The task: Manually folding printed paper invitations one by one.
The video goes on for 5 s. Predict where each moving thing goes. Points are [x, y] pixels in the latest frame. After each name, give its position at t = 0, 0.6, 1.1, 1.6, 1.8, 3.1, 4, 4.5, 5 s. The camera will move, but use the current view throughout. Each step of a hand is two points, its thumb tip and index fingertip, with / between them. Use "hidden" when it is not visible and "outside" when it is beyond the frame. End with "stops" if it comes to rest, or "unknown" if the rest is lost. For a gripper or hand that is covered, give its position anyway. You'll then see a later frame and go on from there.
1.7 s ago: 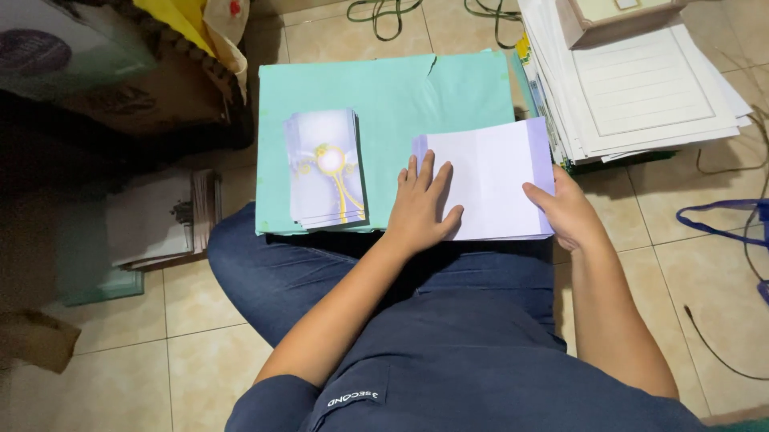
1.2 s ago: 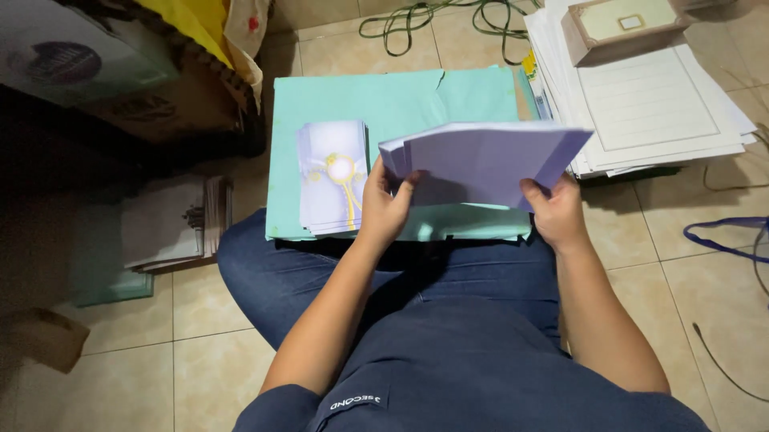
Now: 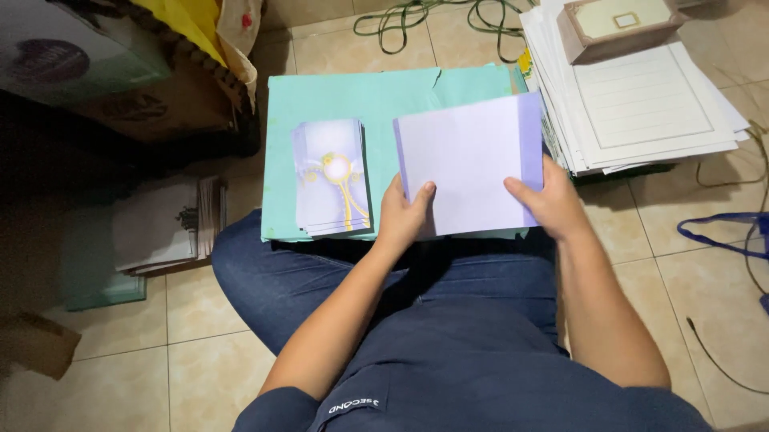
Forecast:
lavender and gold invitation: hidden [464, 172] [464, 173] [450, 172] [455, 174] [428, 182] stops
left hand: [430, 183]/[419, 176] [462, 190]/[454, 152] [463, 191]/[449, 152] [462, 160]/[449, 159] [462, 162]/[449, 161] [440, 167]/[433, 134] [437, 168]/[428, 136] stops
right hand: [501, 184]/[512, 168] [502, 177]/[522, 158] [505, 177]/[526, 169] [466, 214]/[464, 177] [465, 217]/[486, 163] [453, 163]/[439, 132] [465, 203]/[446, 172] [447, 174]/[443, 140] [440, 157]/[440, 127]

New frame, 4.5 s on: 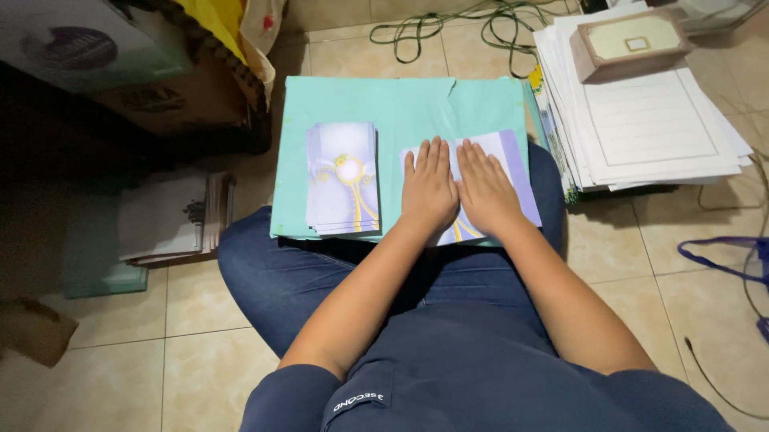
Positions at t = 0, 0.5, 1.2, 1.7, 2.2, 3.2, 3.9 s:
lavender and gold invitation: [442, 192] [441, 191] [443, 193] [441, 195] [438, 192] [435, 208] [348, 176]
left hand: [448, 175]/[443, 145] [453, 172]/[443, 144] [452, 175]/[445, 145] [450, 180]/[447, 148] [449, 178]/[445, 145] [467, 250]/[466, 200] [374, 222]/[378, 187]
right hand: [461, 181]/[460, 148] [456, 165]/[457, 136] [456, 171]/[454, 139] [462, 185]/[458, 153] [468, 212]/[466, 178] [500, 210]/[469, 193] [506, 206]/[475, 199]

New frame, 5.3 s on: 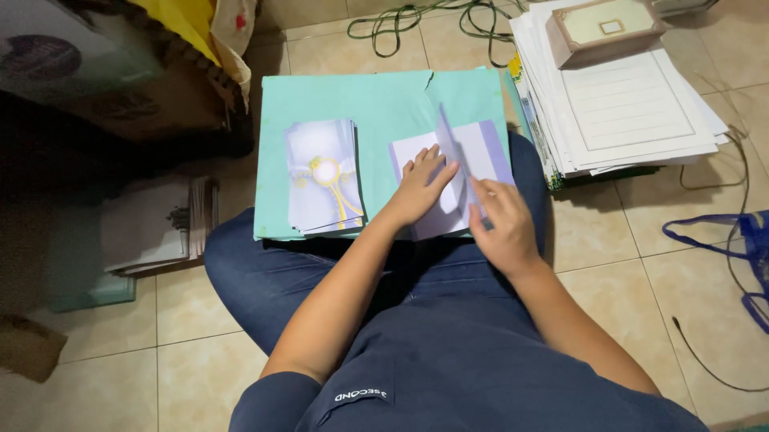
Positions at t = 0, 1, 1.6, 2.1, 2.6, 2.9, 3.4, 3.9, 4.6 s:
lavender and gold invitation: [449, 168] [425, 182] [420, 192] [419, 190] stops
left hand: [457, 164]/[444, 159] [415, 172]/[423, 147] [433, 180]/[430, 146] [433, 178]/[425, 142] [436, 166]/[432, 132] [428, 174]/[419, 140] [424, 172]/[416, 137] [424, 169]/[417, 135] [422, 163]/[421, 132]
right hand: [472, 204]/[469, 178] [454, 208]/[444, 175] [452, 188]/[437, 159] [459, 209]/[443, 179] [458, 215]/[445, 185] [445, 167]/[432, 141] [458, 210]/[436, 182] [462, 225]/[440, 194] [458, 221]/[443, 189]

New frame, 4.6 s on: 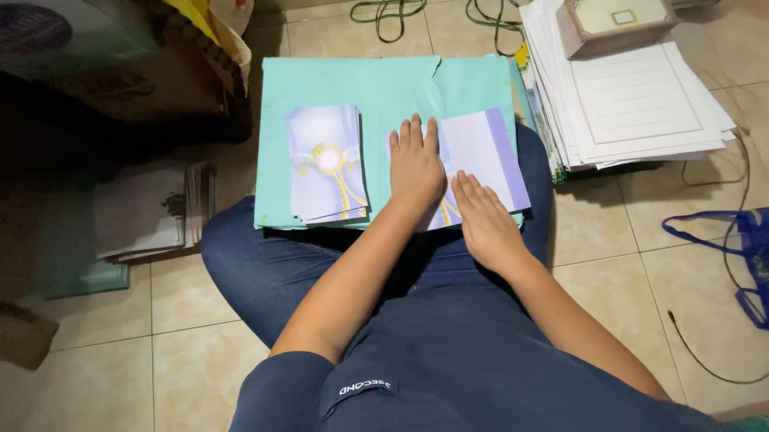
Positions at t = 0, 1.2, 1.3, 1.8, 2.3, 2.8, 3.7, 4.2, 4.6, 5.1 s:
lavender and gold invitation: [423, 178] [430, 180] [428, 189] [335, 152] [335, 163] stops
lavender and gold invitation: hidden hidden hidden [464, 171] [464, 171] [472, 158] [443, 173] [430, 179] stops
left hand: [431, 152]/[431, 120] [460, 227]/[463, 185] [454, 255]/[463, 201] [343, 198]/[362, 174] [437, 182]/[437, 151] [484, 187]/[464, 144] [439, 171]/[441, 141] [449, 167]/[448, 135] [445, 162]/[440, 128] [445, 162]/[437, 128]
right hand: [467, 213]/[453, 179] [458, 152]/[449, 125] [457, 149]/[453, 118] [447, 149]/[453, 125] [506, 170]/[528, 148] [515, 176]/[532, 148] [467, 180]/[459, 152] [459, 183]/[454, 153] [462, 175]/[452, 145] [469, 193]/[455, 164]

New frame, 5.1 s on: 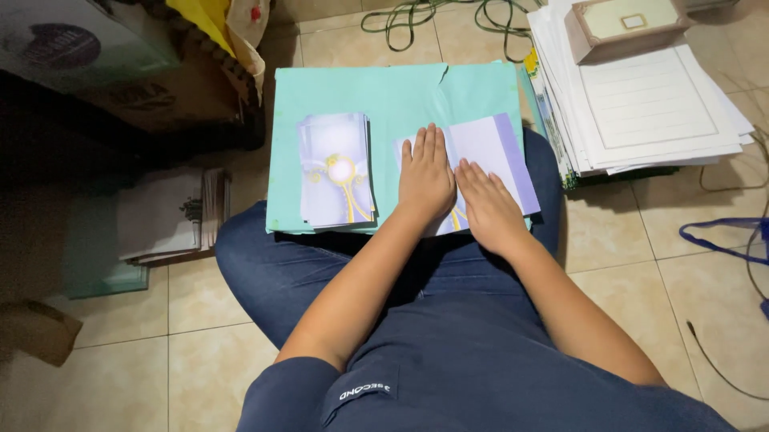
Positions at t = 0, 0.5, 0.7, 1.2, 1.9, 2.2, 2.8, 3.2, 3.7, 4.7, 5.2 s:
lavender and gold invitation: [433, 181] [430, 182] [430, 184] [433, 179] [434, 179] [437, 179] [433, 182] [433, 182] [433, 181] [428, 182] [354, 162]
left hand: [445, 166]/[438, 133] [444, 166]/[437, 133] [441, 167]/[435, 135] [443, 155]/[442, 124] [443, 153]/[437, 123] [442, 152]/[436, 122] [453, 187]/[451, 155] [453, 173]/[444, 141] [449, 173]/[442, 141] [472, 222]/[471, 177] [374, 208]/[394, 181]
right hand: [470, 197]/[455, 168] [474, 208]/[459, 177] [460, 173]/[449, 144] [472, 207]/[459, 176] [474, 192]/[459, 161] [462, 153]/[450, 124] [465, 159]/[456, 130] [481, 207]/[470, 175] [467, 167]/[455, 137] [486, 200]/[471, 181] [487, 192]/[473, 180]

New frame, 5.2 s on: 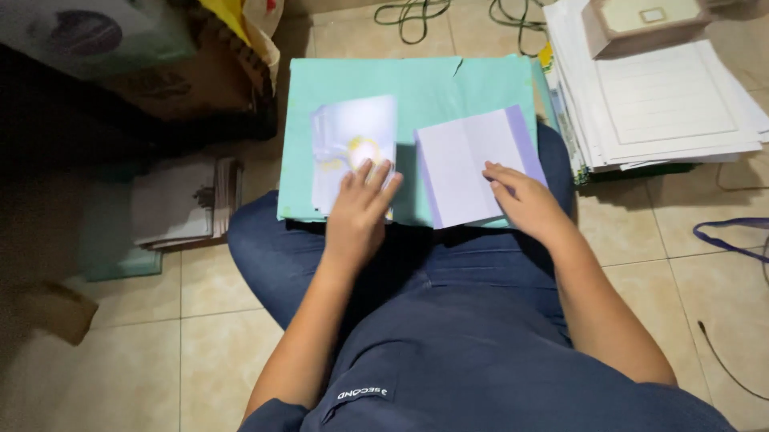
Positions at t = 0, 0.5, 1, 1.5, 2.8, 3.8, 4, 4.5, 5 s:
lavender and gold invitation: [363, 154] [343, 161] stops
lavender and gold invitation: [478, 167] [478, 167] [478, 164] [468, 169] [445, 173] [446, 174] [441, 176] stops
left hand: [382, 200]/[402, 173] [419, 207]/[414, 169] [492, 187]/[483, 148] [471, 143]/[469, 133] [458, 155]/[451, 123] stops
right hand: [498, 185]/[484, 173] [489, 197]/[481, 175] [518, 178]/[540, 164] [481, 210]/[479, 172] [488, 199]/[469, 168] [467, 151]/[452, 123] [476, 194]/[461, 164] [472, 156]/[460, 126] [472, 165]/[459, 135]

